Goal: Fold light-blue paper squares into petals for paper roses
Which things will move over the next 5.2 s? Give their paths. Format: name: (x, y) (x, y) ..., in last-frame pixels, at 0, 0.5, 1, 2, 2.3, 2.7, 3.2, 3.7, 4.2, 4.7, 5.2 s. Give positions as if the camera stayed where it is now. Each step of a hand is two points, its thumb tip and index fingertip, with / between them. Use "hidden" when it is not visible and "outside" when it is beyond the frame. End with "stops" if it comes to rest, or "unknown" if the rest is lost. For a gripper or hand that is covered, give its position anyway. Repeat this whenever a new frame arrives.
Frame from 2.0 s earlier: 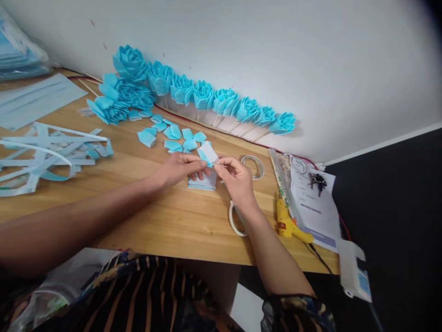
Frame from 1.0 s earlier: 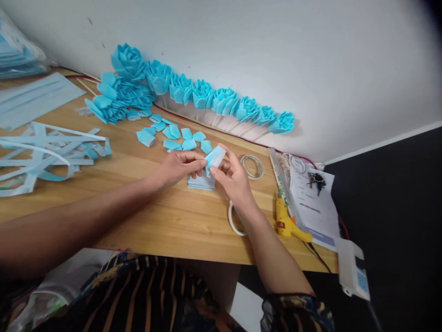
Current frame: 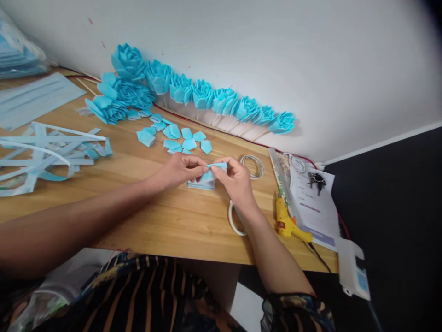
light-blue paper square (petal): (214, 171) (209, 172) (208, 172) (215, 171) (213, 162) (211, 158) (212, 156) (212, 157) (213, 160) stops
right hand: (211, 168)/(213, 165) (214, 167)/(212, 166) (214, 171)/(208, 169) (214, 166)/(216, 172) (223, 162)/(222, 158) (214, 167)/(214, 168) (215, 166)/(215, 168) (216, 164)/(217, 166) (213, 166)/(214, 150) (213, 166)/(214, 150) (210, 169)/(214, 148)

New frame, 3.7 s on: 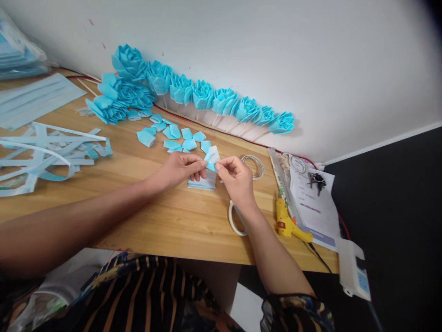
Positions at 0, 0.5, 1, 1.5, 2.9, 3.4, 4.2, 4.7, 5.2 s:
light-blue paper square (petal): (212, 158) (213, 160) (212, 159) (215, 161) (208, 170) (205, 171) (209, 171) (215, 167) (215, 167)
right hand: (217, 164)/(217, 166) (213, 166)/(214, 150) (213, 167)/(215, 151) (210, 169)/(214, 148) (217, 172)/(210, 169) (215, 170)/(207, 168) (206, 174)/(209, 179) (216, 165)/(220, 174) (217, 164)/(221, 174)

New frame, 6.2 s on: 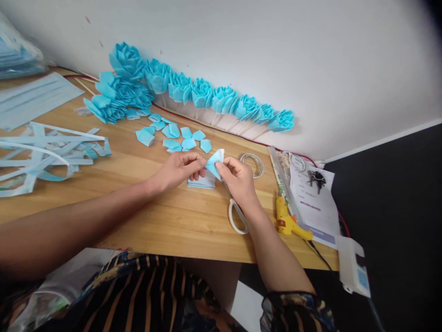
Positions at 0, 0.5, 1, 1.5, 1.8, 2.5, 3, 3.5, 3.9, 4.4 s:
right hand: (216, 163)/(222, 175) (215, 164)/(220, 175) (219, 161)/(217, 162) (216, 164)/(216, 167) (221, 159)/(219, 162) (213, 168)/(213, 171) (214, 166)/(216, 168) (216, 163)/(214, 154) (215, 164)/(221, 172) (214, 165)/(221, 174)

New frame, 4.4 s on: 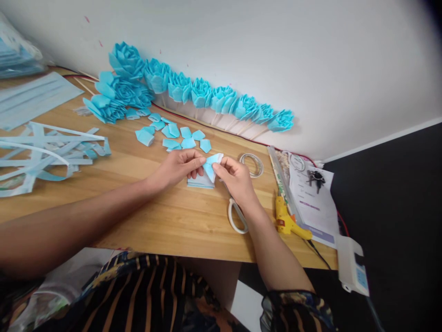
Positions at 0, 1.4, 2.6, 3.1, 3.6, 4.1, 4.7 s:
light-blue paper square (petal): (212, 166) (209, 167) (206, 161) (206, 160) (207, 162) (210, 171) (206, 159)
small white piece of tape: hidden hidden (221, 177) (220, 180) (230, 176) (230, 174) (230, 171)
left hand: (209, 160)/(202, 170) (212, 169)/(203, 174) (206, 163)/(199, 168) (206, 162)/(199, 168) (207, 164)/(201, 168) (209, 170)/(201, 175) (206, 158)/(198, 166)
right hand: (213, 165)/(220, 174) (210, 168)/(219, 177) (223, 183)/(223, 182) (223, 182)/(220, 184) (231, 178)/(228, 179) (224, 170)/(219, 168) (233, 172)/(222, 161)

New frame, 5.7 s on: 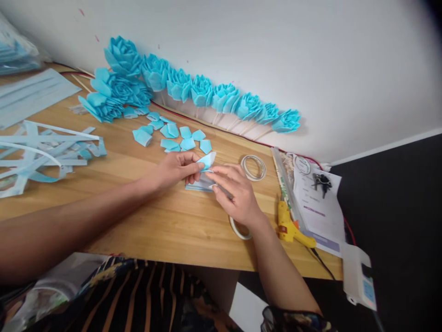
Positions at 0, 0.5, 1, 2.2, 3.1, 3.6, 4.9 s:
light-blue paper square (petal): (207, 162) (208, 163) (209, 165) (207, 174) (206, 176) (207, 176) (206, 168)
left hand: (208, 166)/(200, 174) (207, 167)/(200, 175) (208, 169)/(202, 176) (210, 176)/(201, 181) (209, 175)/(201, 180) (209, 172)/(202, 177) (210, 167)/(202, 174)
right hand: (217, 187)/(204, 176) (216, 185)/(206, 174) (217, 185)/(207, 175) (217, 187)/(207, 169) (216, 191)/(205, 171) (215, 193)/(213, 159) (219, 180)/(215, 177)

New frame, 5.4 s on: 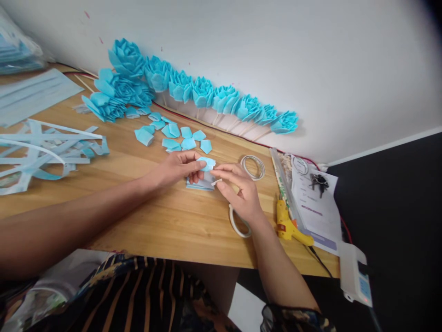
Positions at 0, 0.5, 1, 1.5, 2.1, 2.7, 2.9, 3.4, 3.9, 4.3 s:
small white piece of tape: (216, 182) (216, 183) (216, 184) (221, 182) (222, 181) (230, 175) (228, 176) (228, 178) (220, 182) (218, 184)
right hand: (217, 182)/(208, 175) (217, 183)/(208, 172) (216, 184)/(206, 172) (221, 182)/(210, 172) (221, 180)/(211, 172) (229, 176)/(219, 164) (228, 176)/(216, 166) (227, 177)/(216, 165) (219, 183)/(208, 174) (218, 185)/(208, 173)

